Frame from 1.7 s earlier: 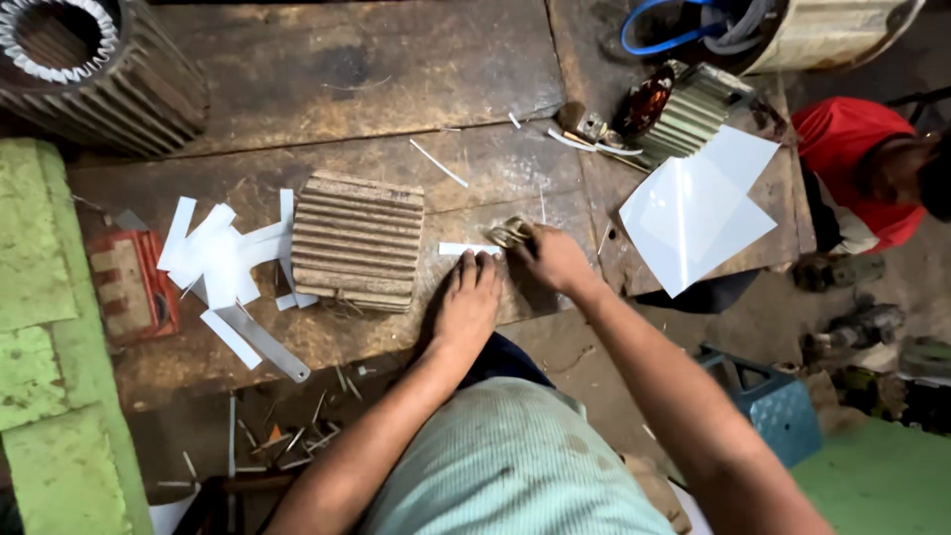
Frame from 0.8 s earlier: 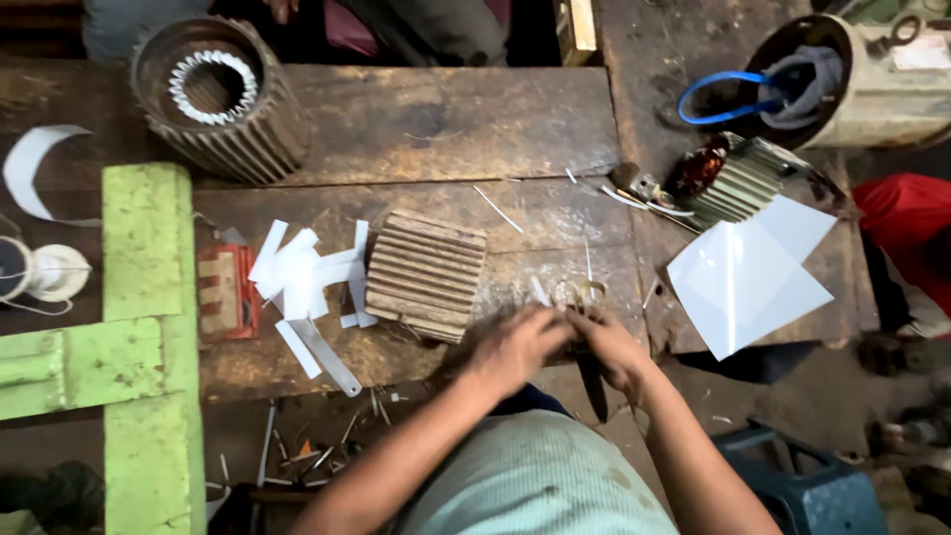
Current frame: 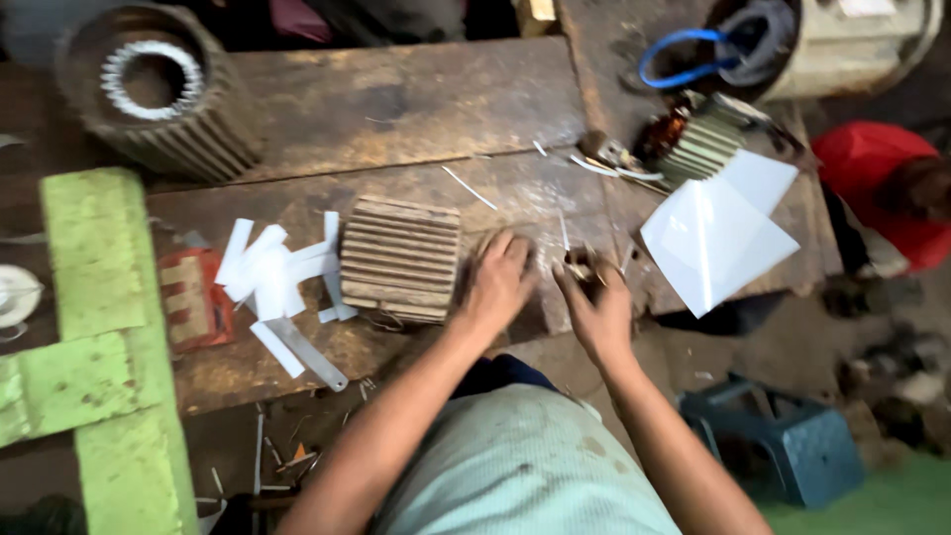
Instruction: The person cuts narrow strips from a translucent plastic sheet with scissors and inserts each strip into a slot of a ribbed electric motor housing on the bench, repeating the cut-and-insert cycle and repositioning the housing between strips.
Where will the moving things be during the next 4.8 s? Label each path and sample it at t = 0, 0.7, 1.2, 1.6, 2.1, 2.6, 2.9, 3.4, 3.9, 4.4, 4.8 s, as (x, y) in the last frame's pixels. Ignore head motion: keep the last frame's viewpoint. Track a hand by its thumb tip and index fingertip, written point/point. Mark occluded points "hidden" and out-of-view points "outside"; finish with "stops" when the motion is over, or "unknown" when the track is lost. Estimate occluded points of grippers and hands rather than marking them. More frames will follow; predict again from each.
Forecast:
brass-handled scissors: (582, 273) (554, 286) (542, 262) (564, 250) (579, 260) stops
translucent plastic strip: (502, 270) (488, 271) (480, 268) (464, 265) (504, 294) (465, 335) (468, 321) (480, 319) (471, 327) (436, 282) (436, 281)
left hand: (531, 270)/(525, 254) (504, 314)/(514, 280) (513, 304)/(521, 284) (501, 287)/(507, 274) (501, 294)/(493, 285) (458, 342)/(454, 338) (432, 339)/(427, 332) (458, 333)/(447, 327) (457, 334)/(450, 328) (426, 347)/(420, 344) (415, 362)/(408, 361)
right hand: (559, 269)/(571, 258) (532, 273)/(533, 257) (529, 260)/(537, 246) (559, 272)/(570, 246) (519, 298)/(518, 280) (491, 357)/(479, 327) (466, 328)/(462, 310) (469, 334)/(467, 312) (480, 341)/(474, 317) (443, 283)/(437, 269) (433, 280)/(434, 263)

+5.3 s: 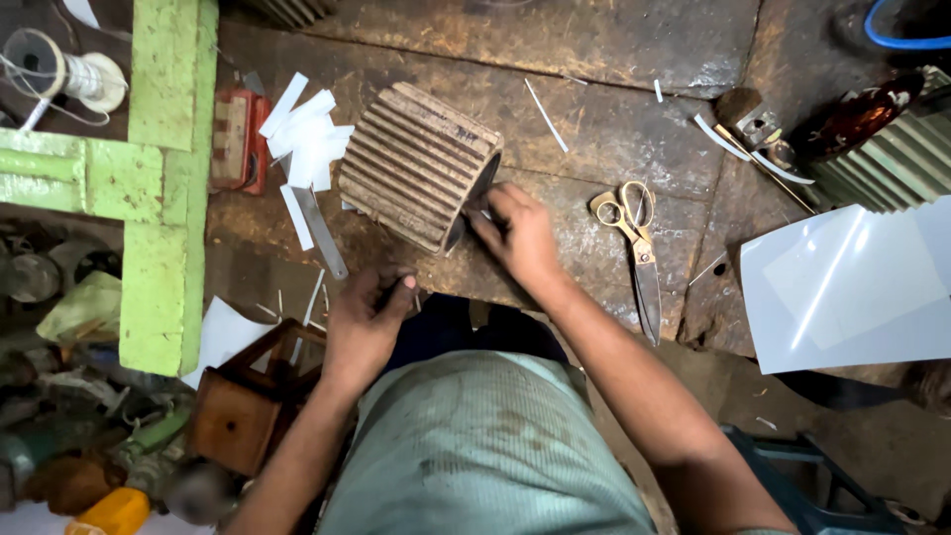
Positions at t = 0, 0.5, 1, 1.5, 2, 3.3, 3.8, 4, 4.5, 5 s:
ribbed metal motor housing: (421, 166) (421, 166) (423, 167) (423, 167) (424, 168) (452, 125) (489, 69) (486, 107) (462, 133) (456, 131)
translucent plastic strip: hidden hidden hidden hidden hidden (398, 197) (398, 197) (398, 197) (422, 244) (489, 287)
left hand: (409, 283)/(406, 276) (368, 243)/(364, 245) (347, 168)/(359, 141) (347, 165)/(355, 143) (346, 166)/(354, 145) (418, 20)/outside outside outside/(477, 4) (478, 28)/(459, 13) (471, 212)/(459, 214)
right hand: (474, 221)/(483, 205) (481, 226)/(492, 211) (475, 225)/(490, 210) (475, 220)/(473, 200) (477, 236)/(466, 205) (538, 265)/(538, 239) (543, 259)/(545, 246) (524, 267)/(527, 256) (448, 265)/(450, 232) (523, 296)/(520, 277)

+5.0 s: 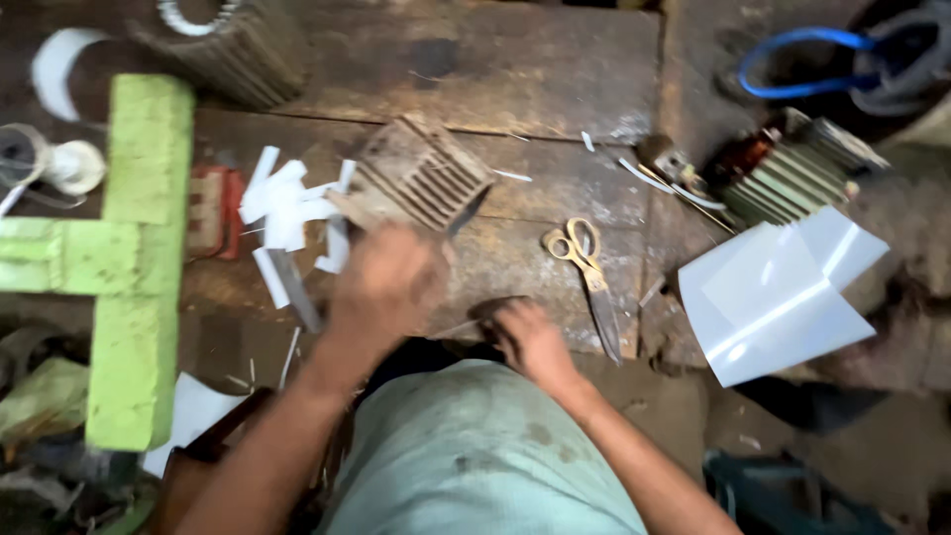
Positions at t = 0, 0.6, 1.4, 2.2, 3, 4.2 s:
translucent plastic strip: (364, 276) (368, 286) (441, 318) (436, 342) (495, 331) (525, 339)
translucent plastic strip: (458, 325) (430, 279) (402, 280) stops
left hand: (435, 257)/(424, 259) (395, 340)/(397, 313) (417, 382)/(418, 363) (429, 338)/(432, 326) (481, 326)/(474, 310) (515, 339)/(514, 328)
right hand: (493, 333)/(488, 316) (459, 283)/(458, 271) (473, 299)/(463, 281) (439, 366)/(450, 351) (501, 341)/(505, 326) (541, 362)/(548, 345)

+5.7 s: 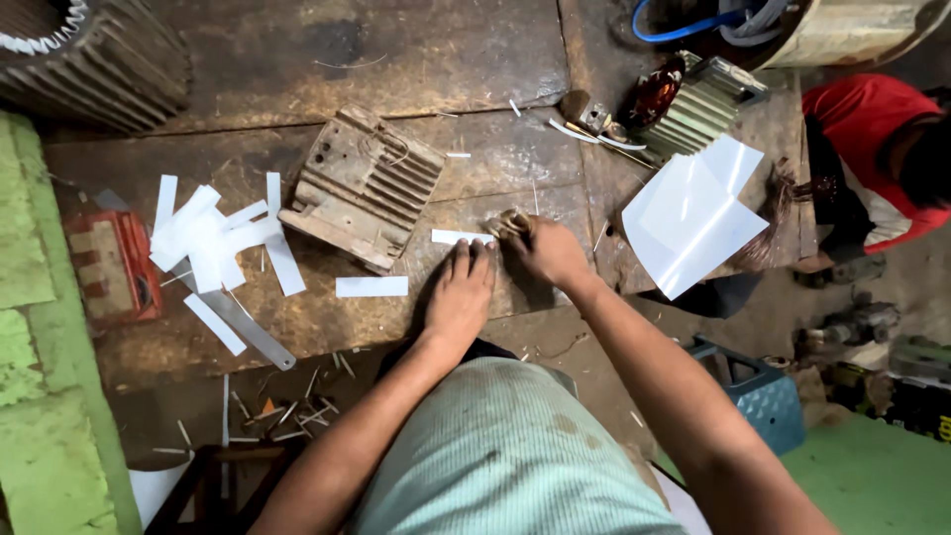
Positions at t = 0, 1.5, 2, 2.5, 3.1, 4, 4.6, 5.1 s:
brass-handled scissors: (519, 233) (551, 282) (520, 264) (534, 243) (558, 250) stops
translucent plastic strip: (461, 238) (464, 200) (464, 239) (462, 238) (476, 267) (419, 224) stops
left hand: (483, 282)/(489, 241) (503, 240)/(505, 226) (476, 291)/(491, 255) (488, 283)/(500, 262) (461, 270)/(458, 259) (369, 323)/(364, 314) (343, 343)/(341, 332) (347, 344)/(343, 335)
right hand: (500, 233)/(505, 222) (519, 253)/(529, 243) (500, 253)/(512, 240) (512, 234)/(526, 220) (481, 279)/(481, 253) (412, 230)/(412, 212) (413, 228)/(413, 207) (421, 243)/(428, 221)

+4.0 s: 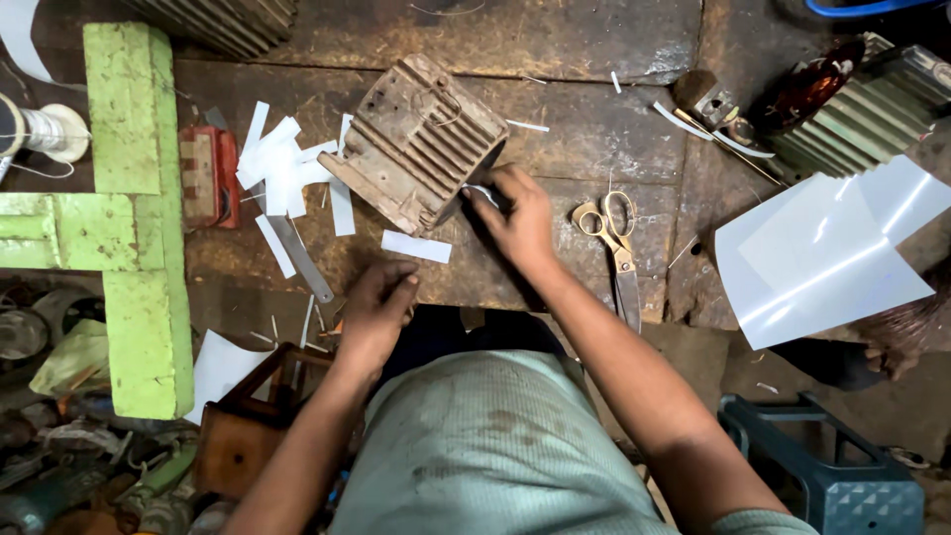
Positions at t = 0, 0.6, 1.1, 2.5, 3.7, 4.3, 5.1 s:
ribbed metal motor housing: (418, 144) (418, 144) (418, 144) (422, 144) (511, 175) (463, 158) (411, 166)
left hand: (412, 280)/(412, 270) (386, 293)/(388, 281) (389, 294)/(390, 284) (420, 230)/(408, 167) (447, 222)/(443, 195) (439, 216)/(440, 184) (353, 146)/(342, 121)
right hand: (473, 198)/(477, 180) (476, 196)/(479, 175) (479, 213)/(491, 192) (481, 187)/(495, 175) (594, 224)/(594, 209) (593, 177)/(566, 182) (562, 226)/(556, 217)

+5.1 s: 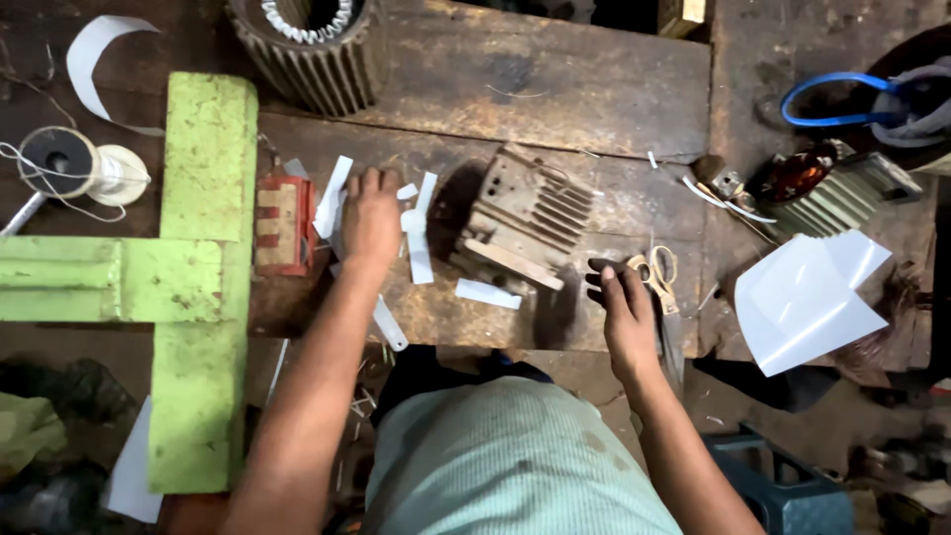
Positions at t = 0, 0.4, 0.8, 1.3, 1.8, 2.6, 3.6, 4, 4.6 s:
translucent plastic strip: hidden hidden hidden (619, 385) (605, 393) (605, 357) (604, 350) (597, 353) (627, 342)
left hand: (405, 200)/(398, 177) (400, 193)/(385, 170) (388, 225)/(369, 217) (620, 365)/(610, 347) (602, 367)/(605, 355) (593, 362)/(598, 340) (593, 343)/(594, 329) (588, 343)/(589, 331) (620, 341)/(611, 325)
right hand: (608, 275)/(595, 268) (624, 303)/(612, 297) (665, 339)/(660, 330) (649, 370)/(647, 354) (630, 394)/(643, 378) (619, 365)/(624, 353) (616, 370)/(624, 352) (609, 374)/(619, 357) (634, 351)/(638, 343)

